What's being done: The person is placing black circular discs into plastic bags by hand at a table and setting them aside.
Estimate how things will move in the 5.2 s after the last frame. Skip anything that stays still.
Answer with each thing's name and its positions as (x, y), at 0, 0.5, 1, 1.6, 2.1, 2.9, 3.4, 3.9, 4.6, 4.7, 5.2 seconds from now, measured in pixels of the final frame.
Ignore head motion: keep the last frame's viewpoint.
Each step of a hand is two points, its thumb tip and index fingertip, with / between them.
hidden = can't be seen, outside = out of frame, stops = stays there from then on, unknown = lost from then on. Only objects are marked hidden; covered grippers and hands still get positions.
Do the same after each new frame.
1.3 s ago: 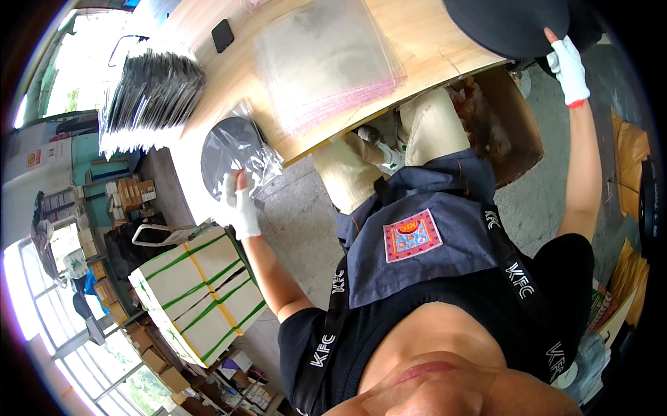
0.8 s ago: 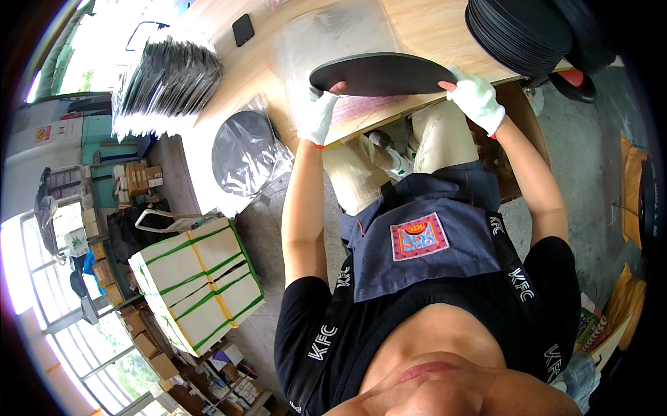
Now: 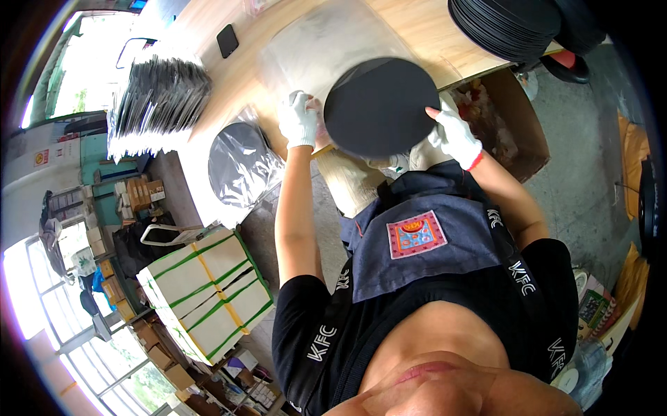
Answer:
black circular disc: (381, 107) (400, 75) (365, 88) (314, 92) (314, 94) (321, 98) (333, 114) (330, 116) (224, 147) (222, 158) (239, 165)
clear plastic bag: (325, 62) (356, 70) (354, 85) (316, 104) (318, 105) (326, 104) (331, 113) (328, 114) (226, 155) (222, 166) (242, 168)
left hand: (307, 108)/(310, 97) (371, 131)/(359, 119) (389, 154)/(393, 153) (352, 171)/(359, 171) (341, 177)/(348, 179) (338, 182)/(337, 174) (309, 173)/(316, 180) (346, 179)/(352, 178) (240, 202)/(242, 201) (233, 202)/(234, 195) (248, 210)/(256, 206)
right hand: (429, 109)/(421, 99) (434, 118)/(435, 106) (412, 130)/(405, 116) (364, 168)/(365, 161) (417, 102)/(411, 111) (410, 135)/(375, 113) (382, 98)/(387, 94) (366, 117)/(352, 104) (387, 48)/(378, 30) (438, 27)/(440, 11) outside/(505, 1)

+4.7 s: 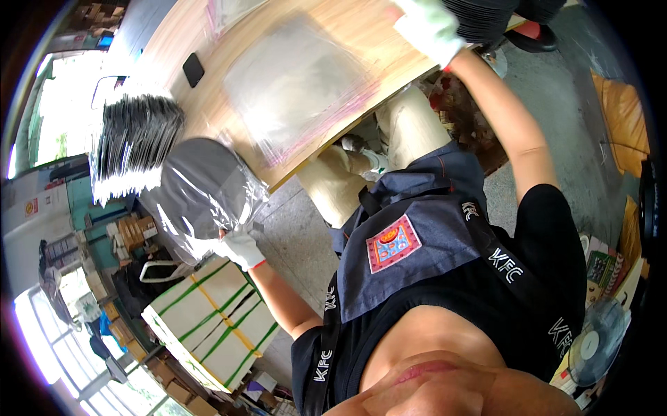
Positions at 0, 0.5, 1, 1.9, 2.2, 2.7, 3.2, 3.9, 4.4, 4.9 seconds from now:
black circular disc: (203, 187) (221, 191) stops
clear plastic bag: (204, 194) (224, 194) stops
black circular disc: outside (465, 4) (466, 7) (377, 74) (378, 140) (346, 83) (359, 90) (323, 86) (324, 90) (322, 93)
clear plastic bag: (297, 88) (297, 88) (297, 88) (287, 87) (289, 85) (314, 85) (354, 93) (334, 96) (333, 102) (332, 105)
left hand: (221, 229)/(221, 222) (237, 234)/(244, 230) (324, 137)/(314, 113) (305, 122)/(297, 110) (289, 129)/(289, 117) (329, 148)/(332, 139) (360, 159)/(361, 158) (343, 170)/(345, 164) (334, 182)/(342, 182) (330, 185)/(339, 187)
right hand: (396, 22)/(395, 6) outside (519, 18)/(514, 21) (440, 79)/(427, 65) (423, 107)/(408, 98) (393, 105)/(388, 92) (397, 145)/(387, 132) (362, 157)/(363, 164) (344, 184)/(341, 179) (373, 149)/(369, 148)

